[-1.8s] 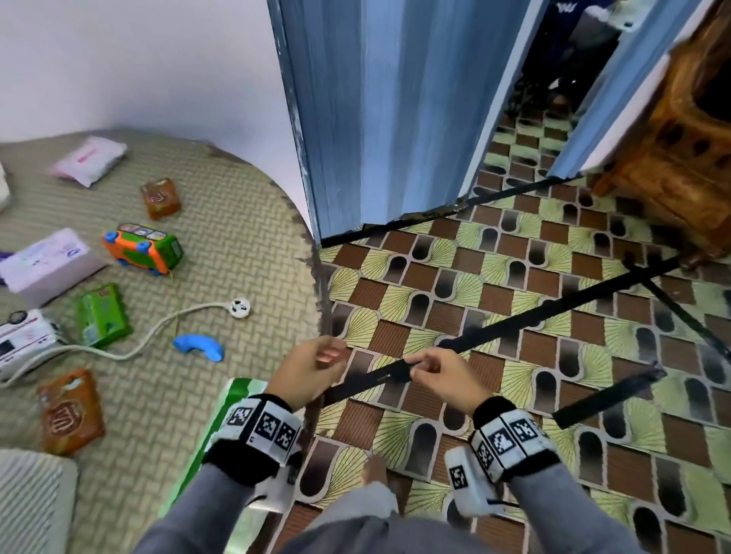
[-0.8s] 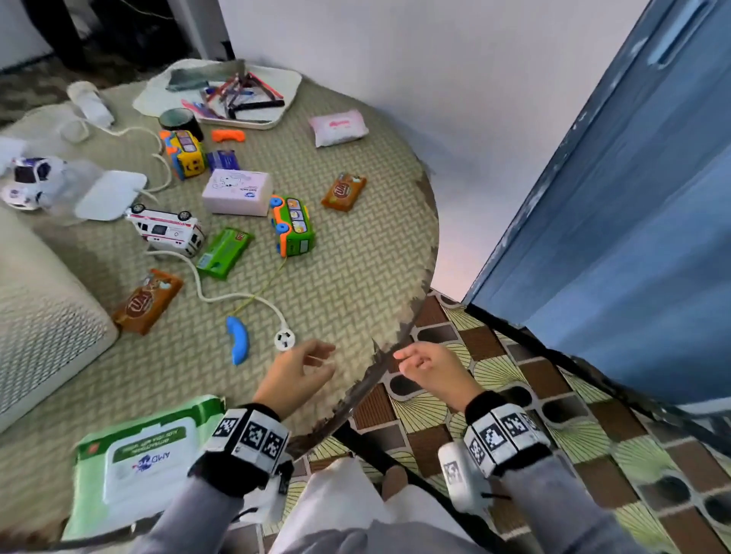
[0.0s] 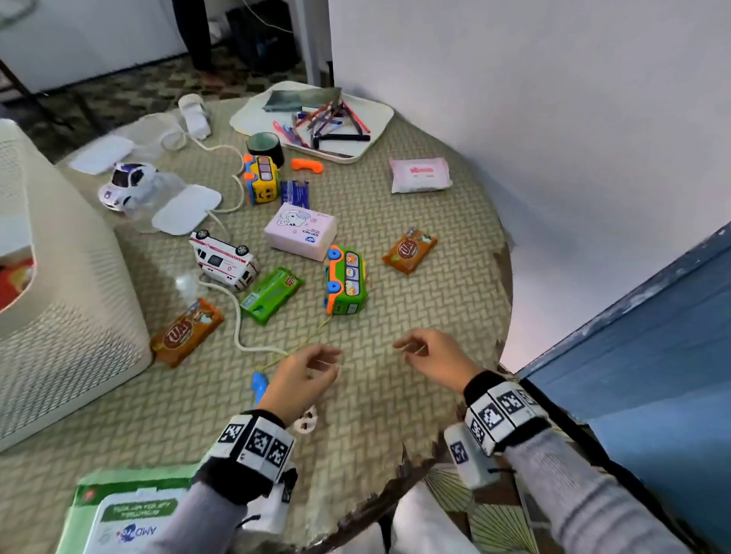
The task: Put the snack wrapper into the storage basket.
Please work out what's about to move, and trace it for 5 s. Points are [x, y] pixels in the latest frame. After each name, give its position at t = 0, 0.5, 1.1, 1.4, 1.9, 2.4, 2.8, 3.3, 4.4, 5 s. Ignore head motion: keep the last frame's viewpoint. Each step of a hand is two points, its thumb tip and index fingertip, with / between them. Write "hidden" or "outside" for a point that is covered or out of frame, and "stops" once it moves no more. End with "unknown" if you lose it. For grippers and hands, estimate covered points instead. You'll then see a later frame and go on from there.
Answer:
green snack packet: [271, 295] [271, 295] [281, 284] [277, 294] [282, 295] [290, 317] [240, 354] [193, 404] outside outside
orange snack packet: [410, 250] [401, 256] [395, 250] [365, 230] [355, 228] [367, 271] [337, 325] [293, 394] [9, 539] outside
left hand: [334, 366]/[340, 353] [329, 308]/[335, 298] [291, 285]/[282, 273] [284, 296]/[261, 280] [296, 292]/[274, 278] [290, 297]/[272, 296] [237, 335]/[220, 327] [191, 380]/[170, 372] outside outside
right hand: [407, 351]/[395, 345] [411, 261]/[396, 244] [389, 251]/[385, 235] [354, 227]/[355, 212] [344, 219]/[348, 204] [350, 256]/[358, 242] [322, 306]/[332, 289] [275, 375]/[289, 353] outside outside

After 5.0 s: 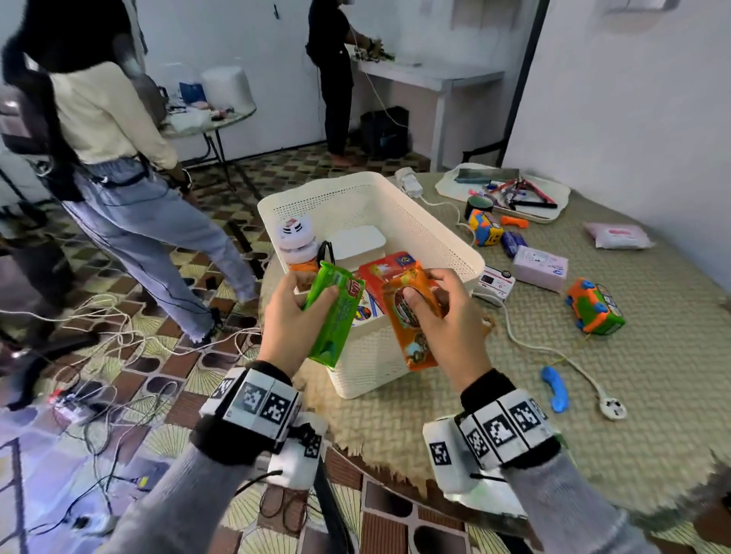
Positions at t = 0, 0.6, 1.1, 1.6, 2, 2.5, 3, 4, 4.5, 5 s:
green snack packet: [333, 313] [315, 213] [337, 193] [363, 219] [379, 247] [378, 250] [372, 246] stops
orange snack packet: [412, 318] [390, 210] [396, 202] [403, 240] [410, 253] [408, 256] [395, 253] [370, 252] [366, 257] [364, 257]
left hand: [333, 284]/[322, 280] [321, 193]/[307, 189] [354, 187]/[342, 176] [382, 230]/[377, 217] [392, 258]/[392, 253] [390, 259]/[395, 256] [385, 245]/[393, 240] [384, 194]/[391, 190] [341, 190]/[371, 172] [342, 196]/[365, 171]
right hand: [408, 288]/[419, 274] [387, 190]/[400, 178] [394, 185]/[408, 175] [409, 225]/[424, 218] [416, 243]/[428, 236] [413, 246]/[426, 238] [401, 241]/[415, 235] [381, 242]/[396, 244] [374, 246]/[392, 248] [347, 265]/[377, 250]

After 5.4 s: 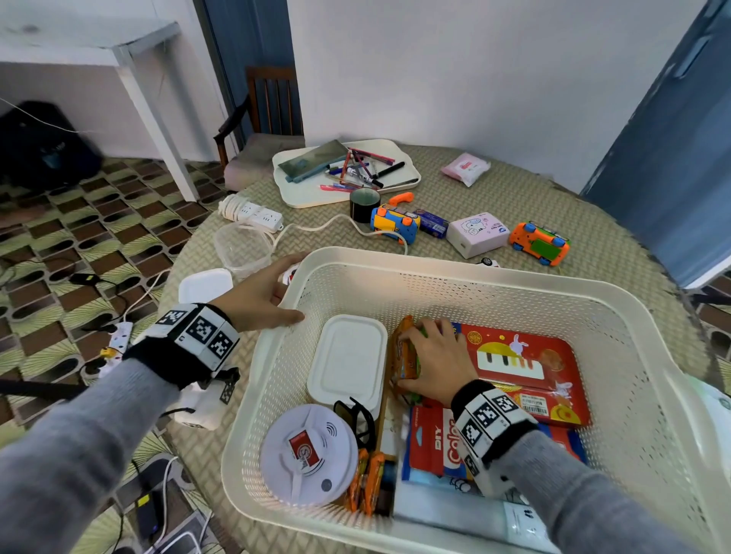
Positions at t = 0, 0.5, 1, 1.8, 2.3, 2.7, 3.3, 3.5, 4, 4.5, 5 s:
left hand: [301, 315]/[312, 256] [304, 320]/[310, 254] [457, 256]/[468, 215] outside outside outside outside outside [708, 326]/[694, 309] [637, 296]/[623, 282] [567, 293]/[555, 288]
right hand: [395, 382]/[401, 335] [414, 354]/[415, 316] [590, 277]/[586, 255] outside outside outside outside outside outside/[725, 314] [651, 283]/[653, 281] [580, 246]/[581, 246]

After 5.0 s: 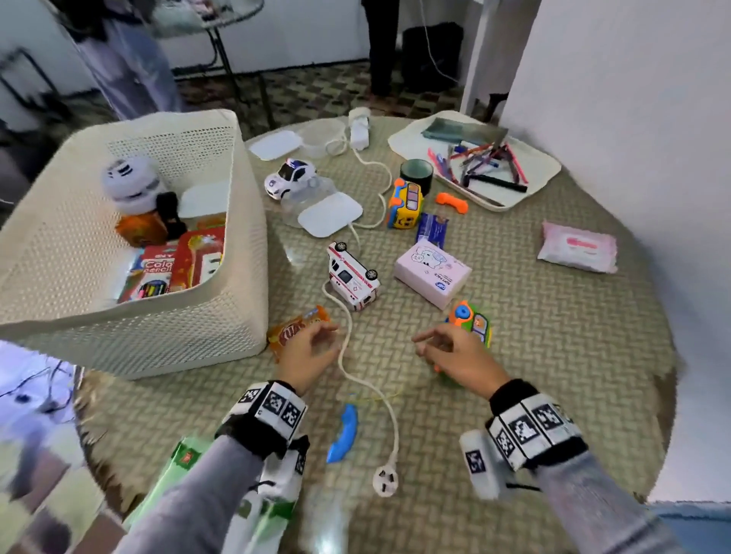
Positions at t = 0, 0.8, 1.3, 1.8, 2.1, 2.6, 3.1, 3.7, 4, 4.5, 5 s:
orange snack packet: [295, 330] [310, 308] [350, 266] [369, 264] [374, 269] [381, 278] [350, 320] [258, 385] [226, 414] [96, 499] outside
blue snack packet: [431, 230] [431, 230] [426, 231] [436, 243] [446, 248] [467, 234] [427, 335] [343, 417] [308, 461] [230, 541] [138, 460]
left hand: [342, 345]/[339, 328] [316, 319]/[302, 304] [361, 254]/[340, 250] [379, 252]/[360, 248] [388, 255]/[366, 253] [392, 263]/[373, 257] [364, 301]/[347, 288] [279, 367]/[268, 341] [243, 401]/[238, 369] [122, 484]/[126, 438] outside
right hand: [419, 345]/[413, 342] [412, 271]/[404, 269] [436, 231]/[423, 228] [433, 248]/[432, 227] [438, 252]/[446, 233] [462, 222]/[470, 204] [422, 312]/[429, 300] [329, 392]/[343, 382] [275, 451]/[302, 431] [182, 546]/[214, 530] [55, 458]/[89, 448]

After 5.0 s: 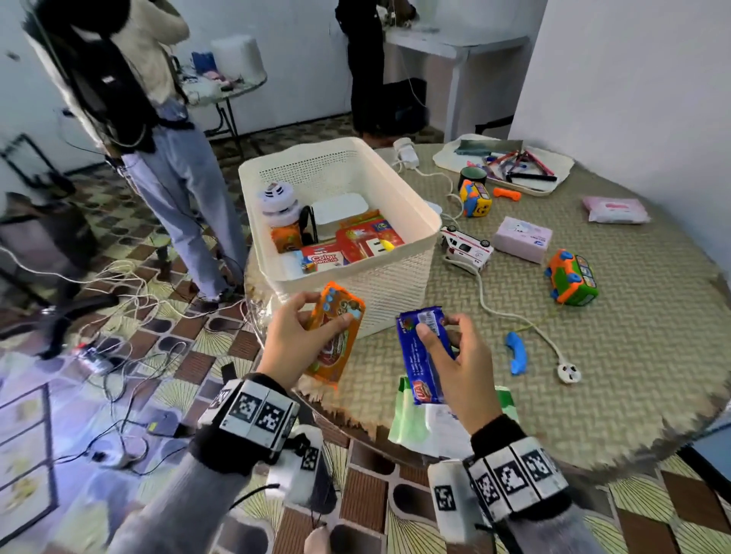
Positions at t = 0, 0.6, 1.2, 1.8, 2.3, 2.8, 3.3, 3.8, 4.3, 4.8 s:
orange snack packet: [336, 332] [271, 249] [285, 214] [294, 163] [315, 152] [329, 182] [332, 196] [337, 201] [338, 203] [343, 205]
blue snack packet: [425, 354] [328, 255] [341, 208] [370, 152] [357, 153] [354, 205] [359, 210] [353, 211] [347, 208] [350, 201]
left hand: [348, 315]/[327, 299] [277, 228]/[267, 218] [290, 192]/[279, 181] [301, 139]/[289, 127] [326, 145]/[323, 137] [345, 190]/[349, 181] [346, 202]/[353, 193] [356, 211]/[362, 200] [360, 222]/[367, 210] [358, 228]/[369, 212]
right hand: [421, 326]/[432, 322] [331, 228]/[347, 230] [344, 180]/[361, 182] [365, 123]/[381, 123] [360, 135]/[368, 131] [368, 197]/[382, 192] [372, 203]/[386, 195] [367, 205]/[382, 198] [363, 205]/[376, 203] [365, 197]/[379, 198]

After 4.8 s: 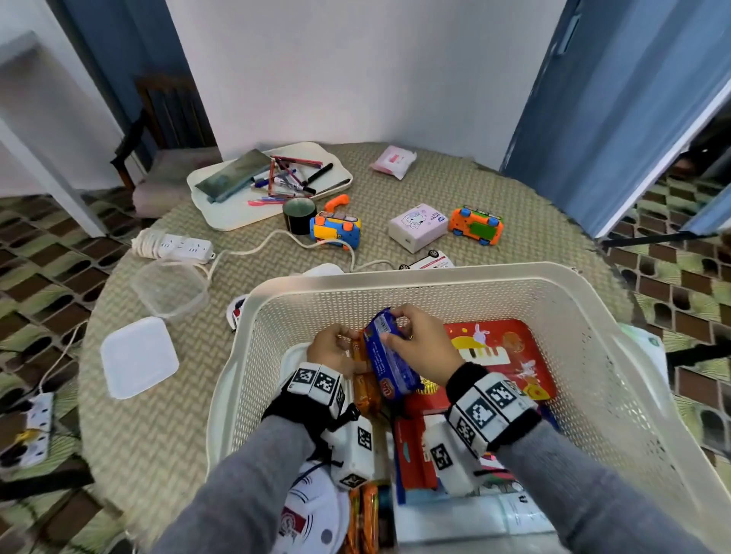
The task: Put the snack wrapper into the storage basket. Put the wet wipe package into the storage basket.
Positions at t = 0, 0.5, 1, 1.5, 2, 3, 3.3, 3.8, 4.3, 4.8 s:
blue snack packet: [389, 355] [392, 360] [382, 361] [381, 366] [381, 369] [380, 367] [382, 367] [382, 367] [382, 367] hidden
left hand: [372, 370]/[356, 342] [372, 372]/[358, 342] [368, 369]/[353, 339] [371, 366]/[351, 340] [371, 366]/[349, 343] [369, 352]/[350, 333] [408, 332]/[396, 316] outside outside outside
right hand: [385, 330]/[390, 313] [386, 336]/[394, 319] [378, 373]/[383, 322] [377, 388]/[382, 342] [372, 417]/[377, 347] [382, 405]/[381, 350] [420, 343]/[424, 318] outside outside outside

